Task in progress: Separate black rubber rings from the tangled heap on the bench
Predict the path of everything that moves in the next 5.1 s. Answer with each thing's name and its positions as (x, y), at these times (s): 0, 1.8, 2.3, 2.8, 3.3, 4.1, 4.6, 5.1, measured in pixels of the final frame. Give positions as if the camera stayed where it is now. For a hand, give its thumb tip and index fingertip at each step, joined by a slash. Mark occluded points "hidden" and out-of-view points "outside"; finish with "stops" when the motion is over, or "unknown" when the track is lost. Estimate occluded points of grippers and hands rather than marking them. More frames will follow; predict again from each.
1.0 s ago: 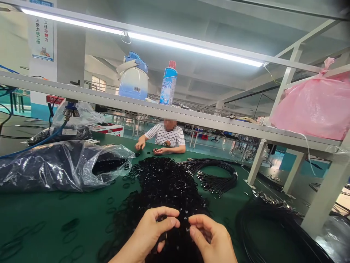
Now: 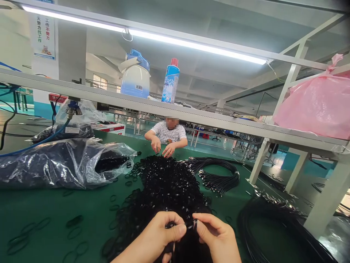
bunch of black rubber rings: (170, 237) (171, 238) (177, 247) (174, 232) (176, 231) (172, 226) (170, 226) (172, 229)
black rubber ring: hidden hidden hidden hidden hidden hidden outside (186, 234)
left hand: (188, 223)/(183, 231) (176, 206)/(181, 215) (185, 217)/(189, 223) (195, 229)/(194, 230) (193, 229)/(190, 238) (184, 217)/(189, 211) (187, 228)/(188, 229) (182, 227)/(184, 232)
right hand: (196, 220)/(194, 216) (184, 232)/(177, 230) (200, 220)/(193, 217) (192, 225)/(191, 219) (196, 230)/(187, 221) unknown

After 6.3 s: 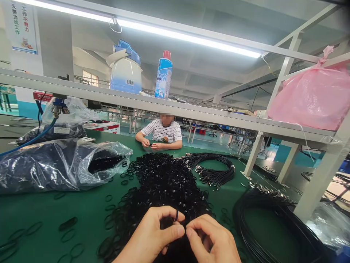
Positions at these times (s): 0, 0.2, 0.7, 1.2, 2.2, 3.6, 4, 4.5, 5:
bunch of black rubber rings: (166, 223) (166, 223) (167, 226) (169, 231) (155, 206) (165, 224) (169, 229) (164, 226) (165, 222)
black rubber ring: hidden hidden hidden hidden (198, 220) (186, 244) (189, 233) hidden hidden
left hand: (187, 225)/(182, 222) (186, 225)/(181, 223) (189, 228)/(184, 226) (186, 233)/(187, 235) (164, 206)/(165, 212) (180, 218)/(180, 233) (187, 227)/(184, 237) (179, 209)/(175, 227) (180, 211)/(177, 226)
right hand: (188, 227)/(185, 237) (187, 226)/(182, 235) (186, 226)/(184, 235) (186, 228)/(185, 236) (198, 222)/(198, 229) (185, 242)/(179, 239) (189, 232)/(187, 228) (193, 221)/(189, 218) (201, 216)/(195, 217)

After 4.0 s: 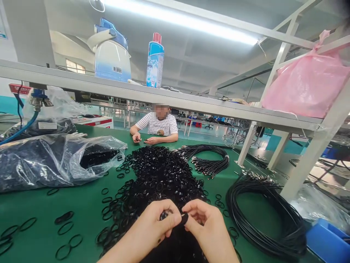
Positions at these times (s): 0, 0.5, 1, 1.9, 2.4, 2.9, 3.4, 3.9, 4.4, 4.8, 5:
bunch of black rubber rings: (164, 216) (159, 214) (160, 210) (159, 209) (159, 209) (160, 209) (161, 209) (159, 221) (165, 225) (163, 230) (160, 219)
left hand: (181, 213)/(179, 222) (174, 197)/(170, 213) (175, 199)/(172, 213) (175, 195)/(171, 209) unknown
right hand: (183, 218)/(182, 214) (188, 208)/(184, 205) (195, 203)/(189, 204) (192, 200)/(193, 210) unknown

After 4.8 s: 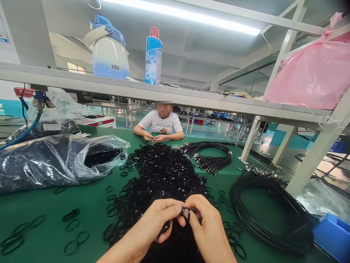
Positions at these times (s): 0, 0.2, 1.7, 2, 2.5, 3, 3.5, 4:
bunch of black rubber rings: (166, 226) (163, 216) (161, 206) (164, 205) (168, 206) (168, 207) hidden hidden
black rubber ring: (187, 215) (193, 205) hidden hidden hidden hidden hidden hidden
left hand: (181, 204)/(189, 212) (179, 196)/(180, 207) (179, 201)/(179, 195) (183, 202)/(178, 213) (186, 202)/(179, 214) (188, 206)/(183, 212) (177, 197)/(174, 194) unknown
right hand: (188, 210)/(183, 216) (191, 202)/(188, 208) (187, 205)/(186, 204) (186, 209)/(184, 208) (180, 208)/(180, 211) (182, 210)/(181, 212) (190, 207)/(183, 205) (178, 209)/(175, 218)

